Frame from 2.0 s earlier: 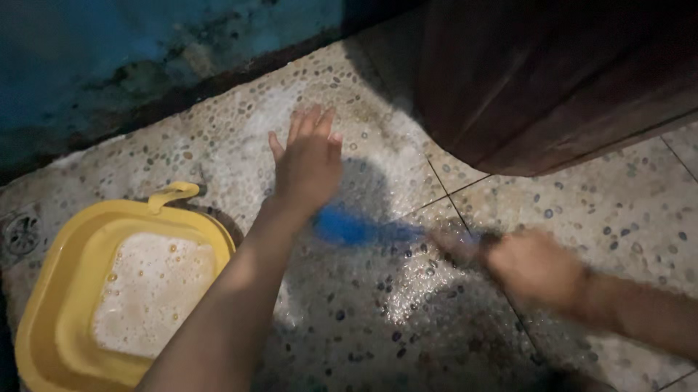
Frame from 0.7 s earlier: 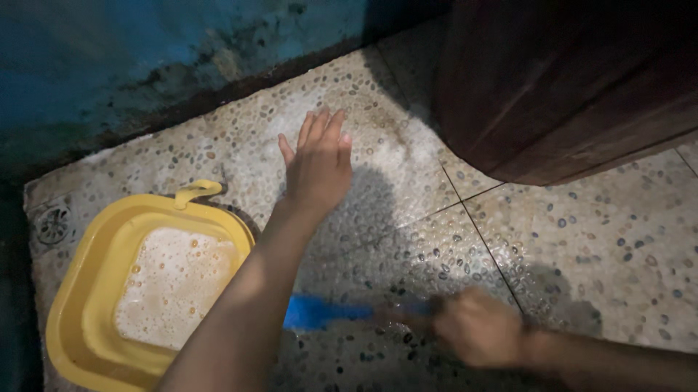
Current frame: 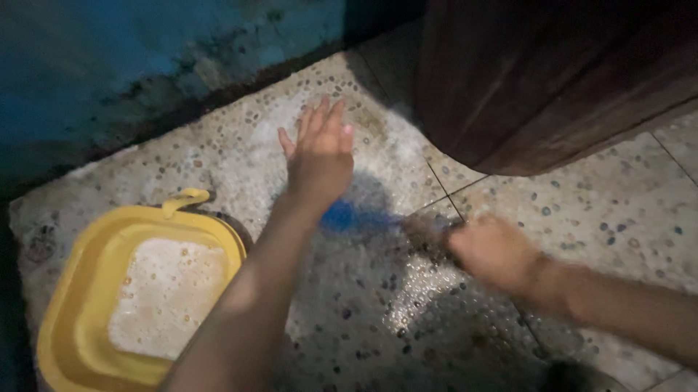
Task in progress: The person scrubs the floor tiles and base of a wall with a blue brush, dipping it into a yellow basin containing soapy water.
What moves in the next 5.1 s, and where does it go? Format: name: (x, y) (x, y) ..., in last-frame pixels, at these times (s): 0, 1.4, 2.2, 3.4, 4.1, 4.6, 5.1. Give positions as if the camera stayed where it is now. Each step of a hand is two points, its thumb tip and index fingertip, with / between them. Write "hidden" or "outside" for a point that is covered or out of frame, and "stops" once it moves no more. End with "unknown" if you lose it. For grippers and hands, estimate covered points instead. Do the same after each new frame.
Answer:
blue scrub brush: (387, 221) (442, 181) (369, 300) (439, 228) (449, 197) (448, 202) (443, 208)
left hand: (347, 130)/(339, 101) (376, 147)/(373, 119) (334, 128)/(327, 99) (383, 123)/(377, 94) (396, 113)/(386, 80) (391, 143)/(385, 114) (385, 142)/(380, 115)
right hand: (463, 292)/(456, 283) (536, 253)/(488, 231) (455, 302)/(458, 300) (537, 256)/(483, 239) (545, 252)/(519, 239) (523, 242)/(484, 209) (521, 250)/(473, 210)

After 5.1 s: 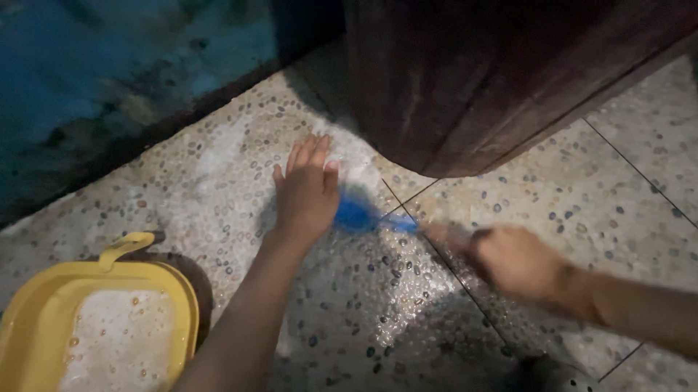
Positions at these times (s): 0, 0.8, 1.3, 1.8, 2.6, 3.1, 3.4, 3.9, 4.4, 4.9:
blue scrub brush: (399, 223) (411, 185) (397, 205) (417, 201) (498, 142) (446, 150) (521, 135) (459, 141) (306, 136) (254, 161)
yellow basin: (100, 341) (100, 341) (100, 341) (100, 341) (100, 341) (100, 341) (100, 341) (100, 341) (100, 341) (117, 355)
large dark maroon plastic barrel: (485, 74) (485, 74) (485, 74) (485, 74) outside outside outside outside stops
left hand: (332, 165)/(325, 138) (325, 159)/(316, 130) (324, 153)/(314, 123) (346, 88)/(295, 48) (570, 62)/outside outside outside (676, 65)/outside (242, 209)/(155, 227) (233, 274)/(204, 273)
right hand: (478, 255)/(427, 222) (490, 215)/(453, 185) (487, 230)/(445, 206) (491, 205)/(483, 198) (559, 155)/(569, 156) (642, 142)/(637, 128) (690, 133)/(697, 128) (542, 151)/(536, 140) (343, 145)/(347, 142) (302, 175)/(298, 161)

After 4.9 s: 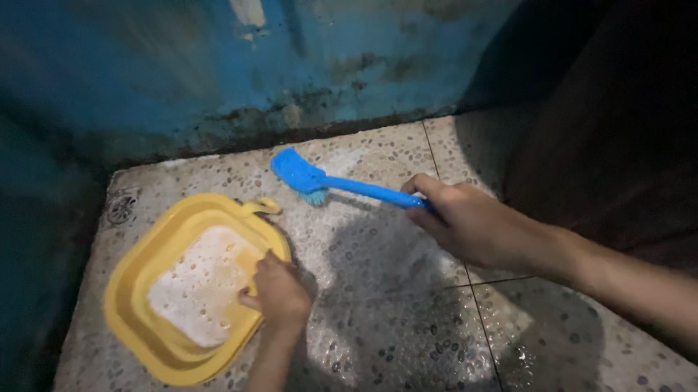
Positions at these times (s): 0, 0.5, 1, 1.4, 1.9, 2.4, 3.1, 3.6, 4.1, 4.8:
blue scrub brush: (369, 191) (343, 233) (374, 174) (480, 175) (475, 216) (469, 178) (416, 172) (387, 141) (243, 145) (272, 146)
yellow basin: (196, 289) (295, 263) (300, 267) (303, 260) stops
left hand: (295, 270)/(274, 257) (398, 295)/(378, 269) (371, 246)/(362, 237) (410, 231)/(405, 199) (421, 221)/(420, 194) (371, 188)/(358, 154) (393, 231)/(383, 234) (271, 148)/(290, 132) (215, 135)/(219, 116) (213, 131)/(216, 112)
right hand: (402, 219)/(401, 205) (370, 239)/(361, 231) (409, 196)/(399, 177) (508, 201)/(491, 177) (527, 264)/(506, 219) (506, 235)/(489, 184) (452, 208)/(437, 176) (428, 148)/(404, 138) (266, 146)/(256, 143) (306, 144)/(283, 138)

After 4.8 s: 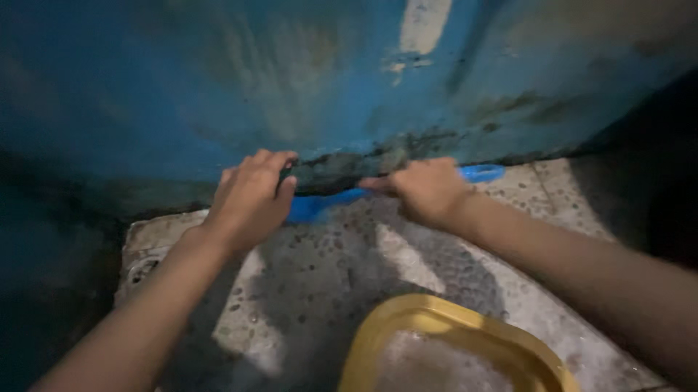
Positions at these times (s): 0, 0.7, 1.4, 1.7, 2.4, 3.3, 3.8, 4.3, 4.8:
blue scrub brush: (354, 195) (539, 197) (553, 228) (528, 242) (470, 288) (564, 317) (604, 246) (549, 278) (539, 307)
left hand: (290, 181)/(289, 153) (364, 190)/(372, 165) (470, 199)/(479, 178) (496, 199)/(506, 176) (504, 190)/(508, 167) (567, 228)/(573, 206) (562, 241)/(566, 217) (563, 229)/(560, 202) (559, 235)/(553, 208)
right hand: (404, 195)/(367, 184) (604, 221)/(560, 193) (567, 282)/(567, 266) (572, 306)/(554, 267) (548, 324)/(543, 324) (680, 374)/(649, 353) (687, 316)/(641, 267) (612, 342)/(613, 331) (606, 346)/(563, 309)

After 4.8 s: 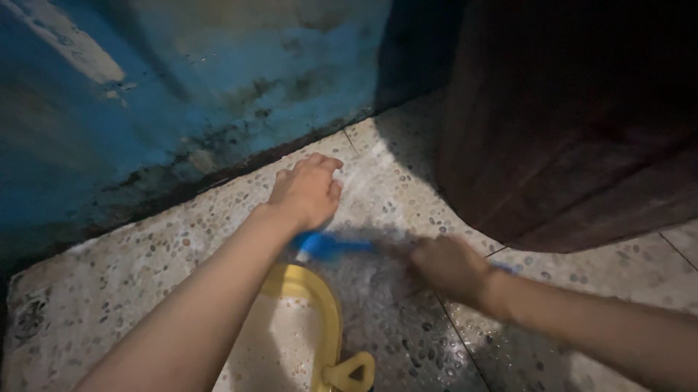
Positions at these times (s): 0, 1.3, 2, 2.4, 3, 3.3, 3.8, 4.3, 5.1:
blue scrub brush: (365, 247) (381, 193) (340, 220) (349, 188) (315, 201) (382, 153) (403, 267) (440, 254) (473, 237)
left hand: (336, 184)/(337, 164) (317, 147)/(313, 124) (314, 133)/(305, 111) (318, 132)/(310, 109) (318, 144)/(312, 123) (318, 156)/(314, 137) (362, 190)/(362, 169) (393, 221)/(393, 199) (413, 242)/(415, 221)
right hand: (419, 262)/(386, 243) (428, 214)/(427, 211) (399, 235)/(383, 220) (375, 212)/(369, 206) (347, 209)/(335, 201) (419, 169)/(403, 155) (475, 282)/(438, 253) (524, 286)/(463, 246) (564, 283)/(514, 258)

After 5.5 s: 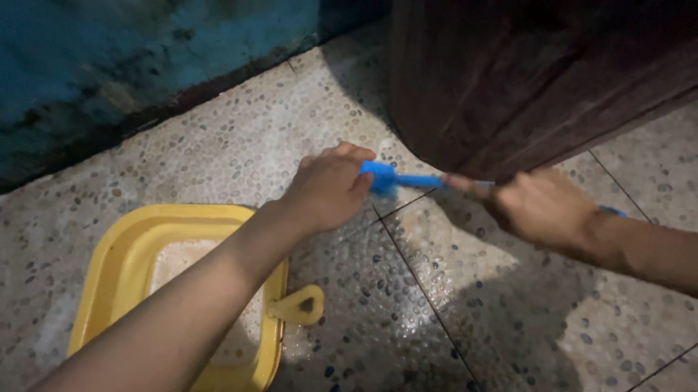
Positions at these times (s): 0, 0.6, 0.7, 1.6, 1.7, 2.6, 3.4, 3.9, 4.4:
blue scrub brush: (425, 181) (426, 274) (436, 190) (400, 222) (403, 247) (403, 177) (245, 130) (144, 170) (64, 163)
left hand: (366, 177)/(369, 157) (365, 185)/(367, 167) (367, 188)/(369, 170) (335, 180)/(338, 162) (327, 180)/(331, 162) (318, 179)/(320, 159) outside (2, 141)/(5, 122) outside
right hand: (512, 249)/(506, 251) (530, 263)/(495, 255) (523, 217)/(474, 194) (461, 231)/(412, 202) (478, 227)/(412, 222) (483, 196)/(420, 179) (260, 137)/(275, 146) (183, 176)/(186, 170) (113, 148)/(80, 155)

